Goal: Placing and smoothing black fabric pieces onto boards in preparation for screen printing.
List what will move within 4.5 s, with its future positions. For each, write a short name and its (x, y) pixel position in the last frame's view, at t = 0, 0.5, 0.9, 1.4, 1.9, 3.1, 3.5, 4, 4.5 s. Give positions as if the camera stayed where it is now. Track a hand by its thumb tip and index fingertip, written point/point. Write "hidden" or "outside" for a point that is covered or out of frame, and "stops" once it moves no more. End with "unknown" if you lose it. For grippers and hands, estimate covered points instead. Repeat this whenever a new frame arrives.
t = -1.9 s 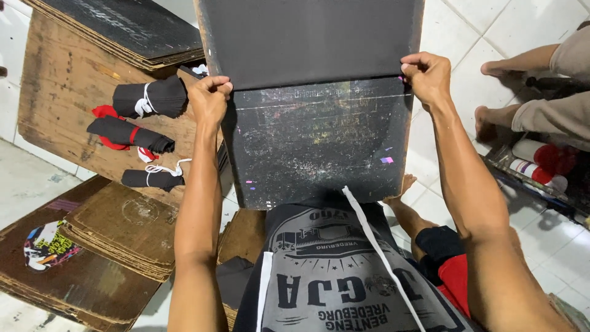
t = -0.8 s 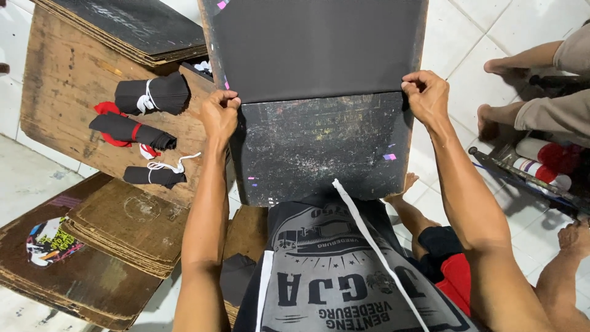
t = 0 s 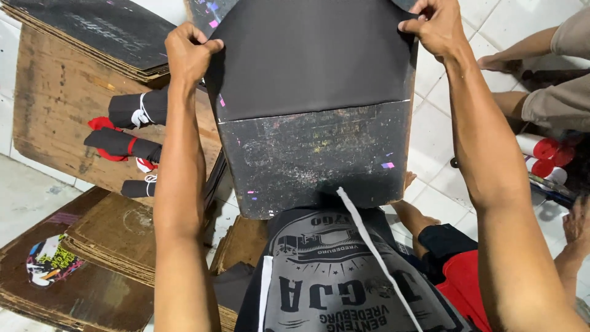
left hand: (219, 43)/(204, 48) (201, 44)/(199, 49) (188, 54)/(192, 49) (229, 121)/(230, 121) (225, 123)/(227, 122) (180, 126)/(176, 117) (197, 50)/(194, 45) (195, 48)/(195, 55) (201, 64)/(184, 55)
right hand: (400, 25)/(413, 17) (410, 16)/(416, 14) (421, 20)/(424, 11) (399, 100)/(398, 95) (400, 100)/(399, 100) (402, 87)/(405, 86) (419, 24)/(422, 17) (424, 25)/(426, 28) (360, 55)/(366, 34)

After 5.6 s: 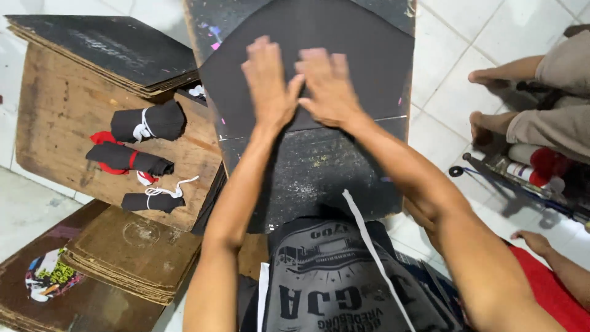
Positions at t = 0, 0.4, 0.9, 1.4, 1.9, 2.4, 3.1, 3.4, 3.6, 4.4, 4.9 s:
black fabric piece: (309, 66) (309, 66) (309, 66) (309, 66) (300, 79) hidden hidden hidden hidden hidden hidden
black fabric piece: (246, 295) (246, 295) (246, 295) (246, 295) (246, 295) (246, 295) (237, 295) (239, 297) (236, 318) (255, 327) (309, 254)
left hand: (297, 79)/(266, 49) (278, 65)/(248, 33) (311, 97)/(278, 75) (271, 115)/(229, 98) (248, 199)/(221, 193) (265, 302)/(259, 304) (267, 311)/(254, 313) (260, 316)/(256, 314) (238, 331)/(236, 328) outside (213, 323)/outside
right hand: (303, 101)/(306, 61) (332, 60)/(342, 19) (312, 95)/(327, 61) (359, 102)/(382, 71) (375, 154)/(391, 128) (324, 262)/(315, 254) (328, 286)/(322, 283) (319, 285)/(314, 282) (295, 299)/(289, 294) (267, 303)/(261, 303) (389, 222)/(386, 222)

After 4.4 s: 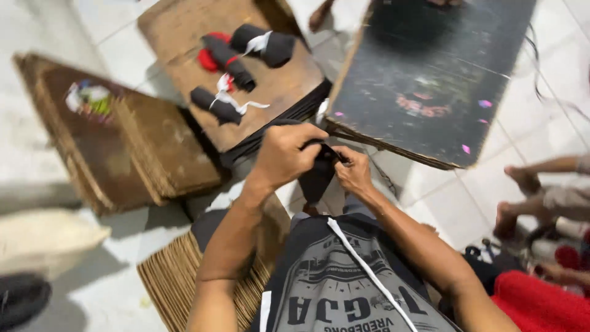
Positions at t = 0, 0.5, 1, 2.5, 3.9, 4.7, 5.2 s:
black fabric piece: (313, 166) (439, 72) outside outside (444, 12) outside outside
left hand: (315, 140)/(325, 139) outside outside outside (375, 14)/(377, 13) outside outside
right hand: (333, 155)/(329, 150) (498, 97)/(500, 90) outside outside (499, 59)/(498, 56) outside (529, 11)/outside

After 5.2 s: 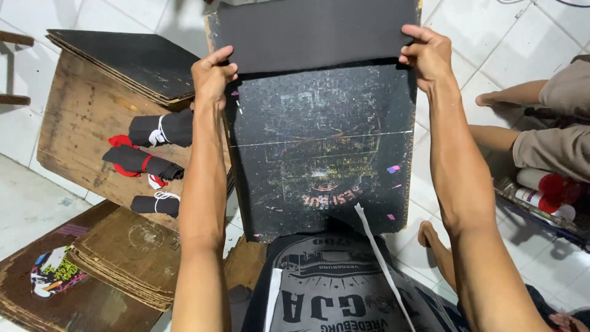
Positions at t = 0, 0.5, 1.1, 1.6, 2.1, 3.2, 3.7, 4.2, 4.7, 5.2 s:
black fabric piece: (315, 32) (314, 61) (316, 84) (317, 87) (316, 86) (320, 81) (319, 82) stops
left hand: (236, 67)/(230, 48) (234, 105)/(233, 97) (237, 128)/(240, 122) (242, 136)/(240, 128) (242, 139)/(241, 132) (233, 69)/(221, 64) (229, 77)/(220, 81) (218, 74)/(216, 76) (235, 96)/(214, 75) (243, 140)/(243, 135)
right hand: (404, 52)/(402, 29) (397, 80)/(400, 72) (400, 112)/(399, 109) (401, 122)/(401, 116) (399, 124)/(399, 119) (405, 54)/(418, 49) (408, 61)/(417, 52) (417, 57)/(425, 49) (405, 73)/(411, 64) (391, 126)/(389, 124)

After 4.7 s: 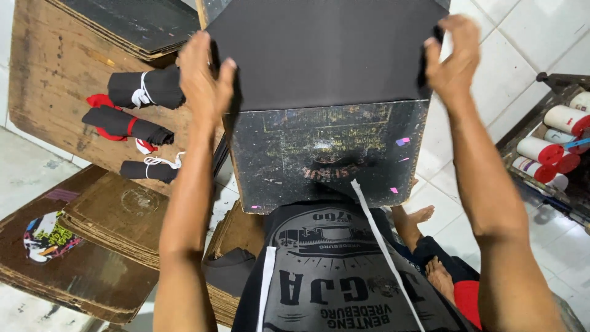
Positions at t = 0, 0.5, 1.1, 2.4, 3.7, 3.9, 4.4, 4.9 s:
left hand: (230, 60)/(205, 32) (240, 111)/(240, 105) (238, 113)/(238, 108) (343, 116)/(343, 105) (297, 84)/(267, 51) (303, 65)/(260, 29) (275, 52)/(237, 16) (282, 87)/(240, 66)
right hand: (432, 37)/(440, 25) (405, 98)/(404, 97) (405, 99)/(406, 99) (414, 107)/(411, 98) (365, 80)/(380, 44) (337, 75)/(353, 29) (387, 42)/(414, 0) (365, 86)/(394, 46)

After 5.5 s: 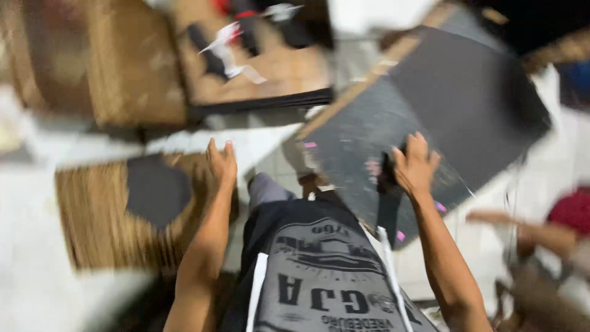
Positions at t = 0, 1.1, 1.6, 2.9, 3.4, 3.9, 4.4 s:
black fabric piece: (157, 190) (149, 190) (113, 203) (482, 223) outside outside (536, 83)
left hand: (229, 142)/(212, 137) (177, 223)/(173, 218) (160, 203)/(156, 197) (398, 160)/(391, 152) (473, 56)/(481, 53) outside (439, 56)/(441, 40)
right hand: (395, 149)/(410, 134) (273, 208)/(277, 197) (231, 207)/(232, 193) (461, 211)/(467, 209) outside outside (505, 167)/(512, 167)

